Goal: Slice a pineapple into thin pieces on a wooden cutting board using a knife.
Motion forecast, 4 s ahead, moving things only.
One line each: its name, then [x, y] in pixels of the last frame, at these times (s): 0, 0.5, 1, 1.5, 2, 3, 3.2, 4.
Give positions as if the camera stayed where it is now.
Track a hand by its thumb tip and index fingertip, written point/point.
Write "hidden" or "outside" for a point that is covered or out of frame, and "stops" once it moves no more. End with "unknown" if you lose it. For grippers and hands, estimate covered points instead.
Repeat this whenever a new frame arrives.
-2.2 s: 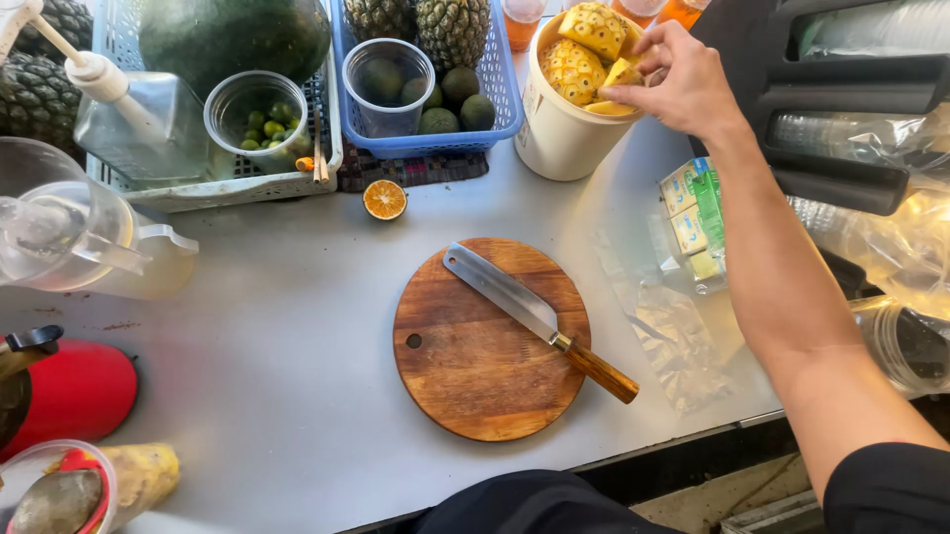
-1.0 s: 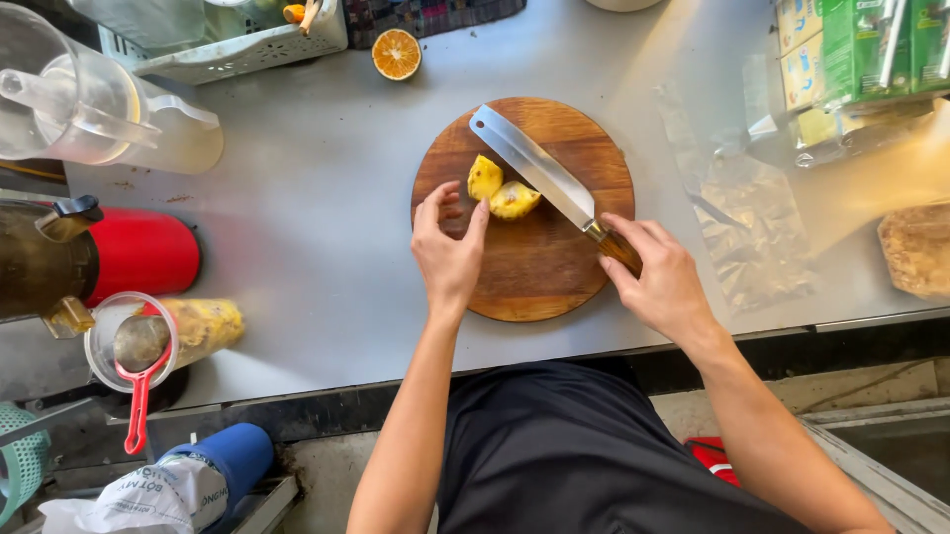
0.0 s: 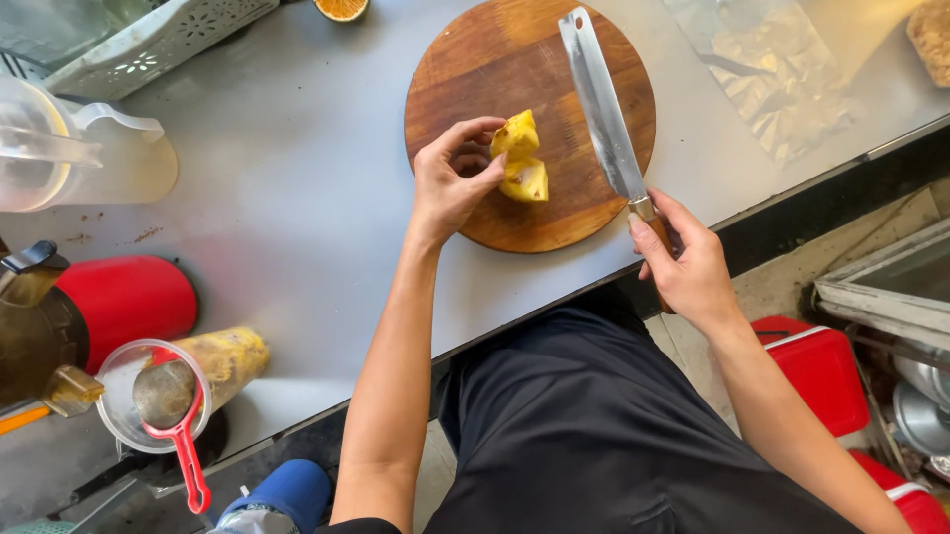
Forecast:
knife with wooden handle: [613, 141] [617, 145] [610, 143] [612, 141] [611, 146] [568, 161] [561, 171] [559, 176]
peeled pineapple pieces: [520, 156] [522, 154] [515, 155] [516, 156] [517, 160] [539, 173] [544, 170] [540, 157]
left hand: [506, 159]/[499, 124] [544, 195]/[526, 158] [534, 199]/[534, 184] [511, 199]/[501, 182] [496, 195]/[499, 188] [528, 164]/[534, 140] [530, 165]/[537, 136] [531, 169]/[531, 131]
right hand: [632, 223]/[640, 192] [641, 222]/[648, 193] [639, 217]/[639, 189] [639, 217]/[637, 191] [635, 219]/[635, 191] [594, 239]/[588, 209] [587, 244]/[583, 217] [580, 238]/[574, 212]

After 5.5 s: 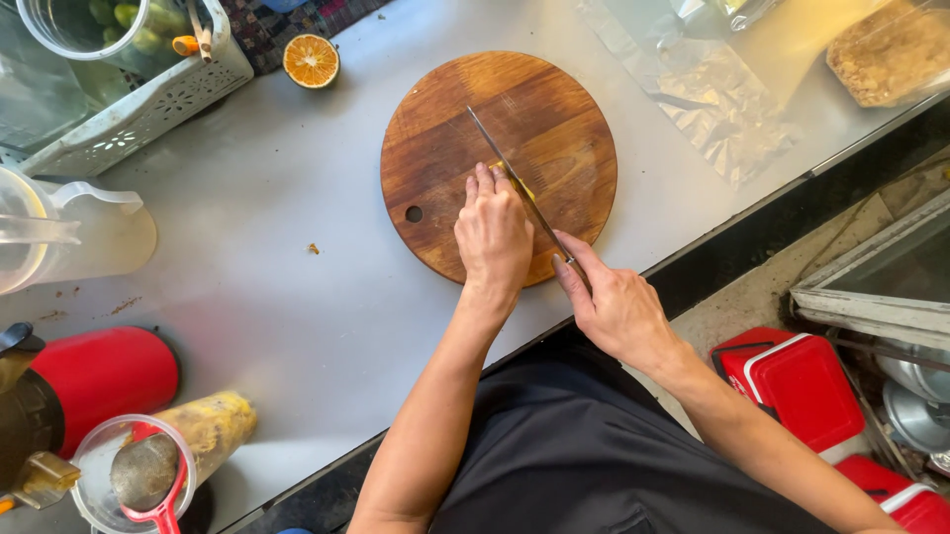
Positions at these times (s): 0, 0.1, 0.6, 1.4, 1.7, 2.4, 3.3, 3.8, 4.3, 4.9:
knife with wooden handle: [530, 203] [535, 209] [532, 207] [531, 200] [546, 226] [528, 204] [528, 199] [532, 213] [533, 211] [544, 199]
peeled pineapple pieces: [520, 187] [517, 188] [523, 191] [521, 192] [525, 194] [519, 193] [517, 192] [520, 200] [511, 204] [526, 173]
right hand: [562, 268]/[554, 242] [566, 273]/[559, 247] [567, 275]/[559, 244] [567, 267]/[557, 240] [578, 288]/[568, 258] [562, 271]/[554, 244] [566, 267]/[555, 239] [571, 282]/[559, 249] [567, 267]/[559, 235] [572, 265]/[563, 237]

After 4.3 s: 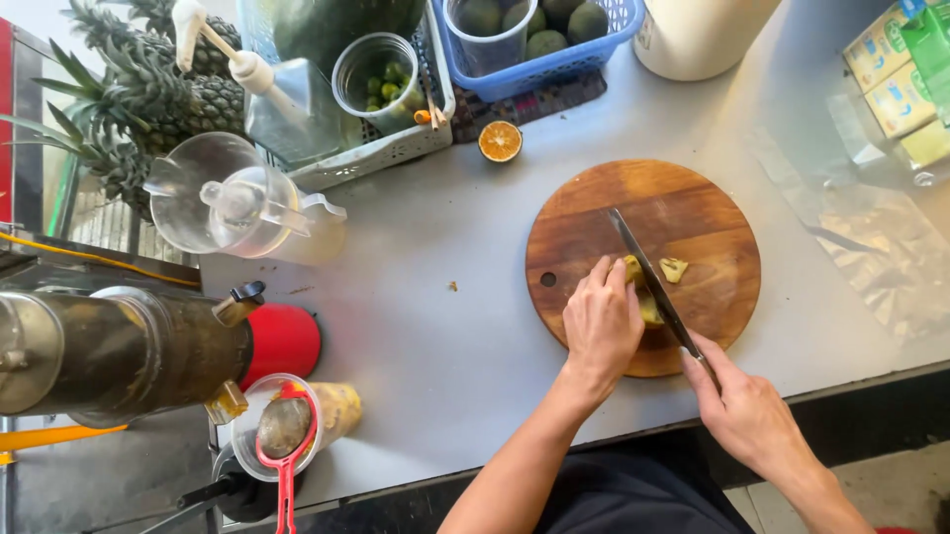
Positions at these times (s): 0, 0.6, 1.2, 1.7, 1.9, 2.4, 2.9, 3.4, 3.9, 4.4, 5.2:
knife with wooden handle: [665, 304] [680, 296] [677, 291] [677, 290] [686, 310] [677, 288] stops
peeled pineapple pieces: [646, 292] [664, 268] [672, 270] stops
left hand: [627, 292]/[623, 261] [642, 292]/[648, 251] [643, 294]/[649, 252] stops
right hand: [691, 366]/[687, 334] [698, 365]/[692, 337] [696, 357]/[689, 331] [700, 364]/[693, 337] [708, 381]/[701, 351] [698, 361]/[692, 334] [691, 360]/[684, 334] [696, 360]/[690, 334] [688, 354]/[684, 332] [699, 370]/[691, 342] [697, 364]/[689, 336]

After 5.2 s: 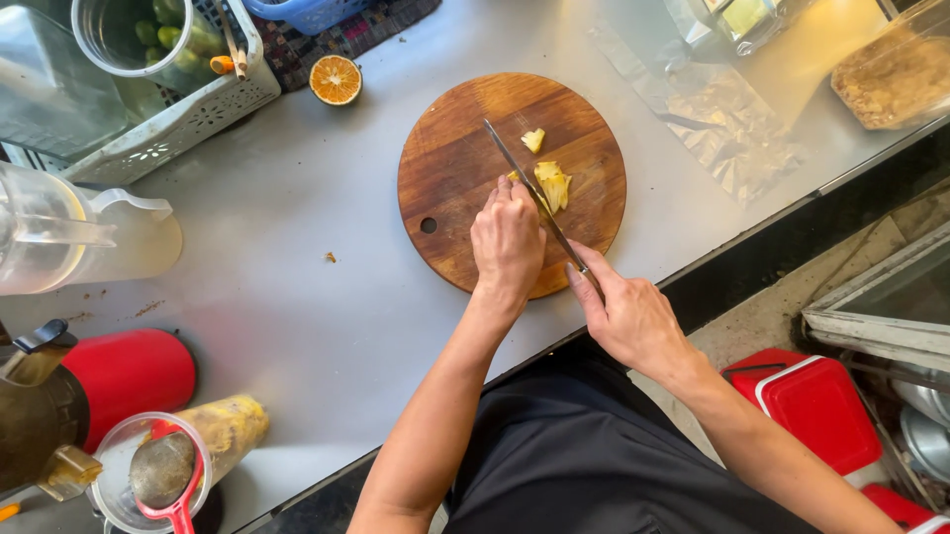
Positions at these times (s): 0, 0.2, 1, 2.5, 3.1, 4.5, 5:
knife with wooden handle: [543, 211] [557, 232] [556, 232] [549, 224] [546, 253] [532, 227] [535, 225]
peeled pineapple pieces: [545, 190] [545, 190] [544, 190] [542, 198] [534, 208] stops
left hand: [519, 218]/[513, 181] [518, 217]/[513, 183] [513, 210]/[514, 193] [511, 214]/[517, 196] [488, 217]/[496, 205] [502, 210]/[504, 189] [499, 208]/[501, 189]
right hand: [577, 277]/[568, 251] [589, 297]/[580, 269] [591, 298]/[582, 269] [581, 288]/[571, 261] [579, 317]/[569, 290] [561, 291]/[553, 269] [568, 289]/[558, 264]

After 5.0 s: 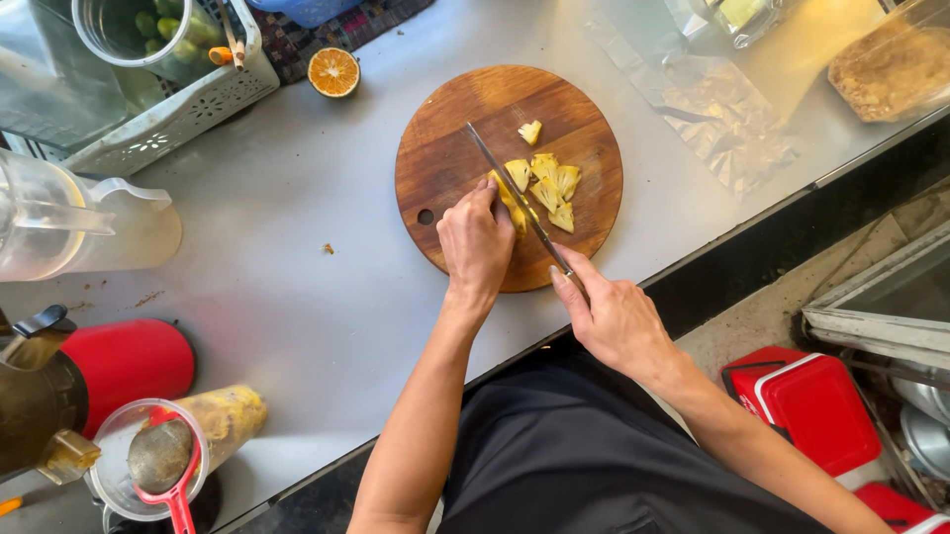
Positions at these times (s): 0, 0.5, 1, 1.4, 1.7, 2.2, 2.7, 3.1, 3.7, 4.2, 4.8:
knife with wooden handle: [530, 215] [525, 217] [546, 225] [526, 217] [540, 237] [539, 227] [524, 220] [515, 213] [530, 219] [538, 238] [541, 221]
right hand: [562, 278]/[553, 254] [557, 283]/[547, 260] [571, 282]/[564, 259] [559, 280]/[550, 256] [567, 296]/[559, 275] [566, 287]/[558, 267] [556, 286]/[548, 263] [546, 276]/[537, 258] [561, 283]/[552, 260] [569, 302]/[560, 278] [570, 281]/[562, 258]

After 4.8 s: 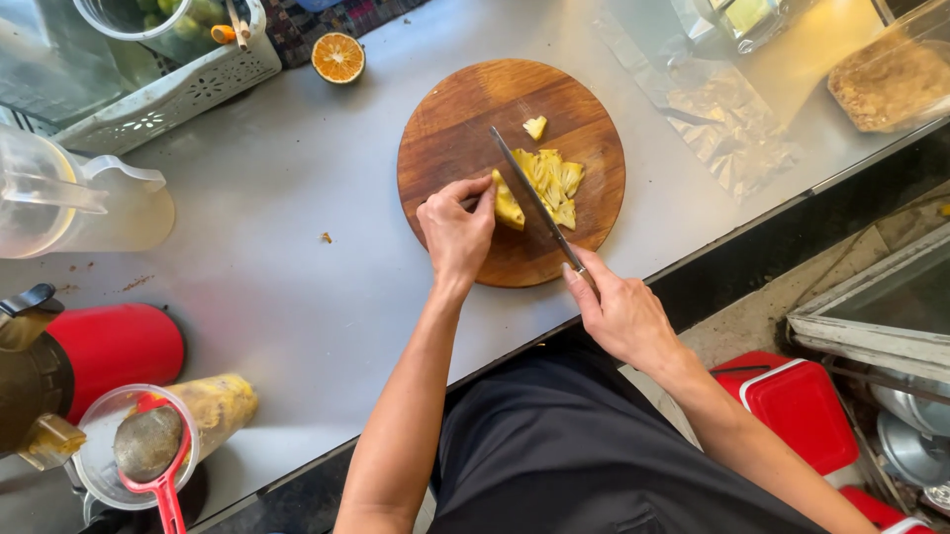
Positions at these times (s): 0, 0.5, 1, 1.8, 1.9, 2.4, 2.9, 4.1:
knife with wooden handle: [545, 215] [534, 209] [533, 213] [549, 233] [547, 232] [528, 212] [513, 191] [514, 206]
right hand: [572, 277]/[563, 253] [561, 273]/[552, 251] [564, 278]/[558, 253] [579, 292]/[570, 268] [576, 290]/[567, 267] [558, 274]/[550, 250] [542, 257]/[533, 236] [540, 275]/[541, 242]

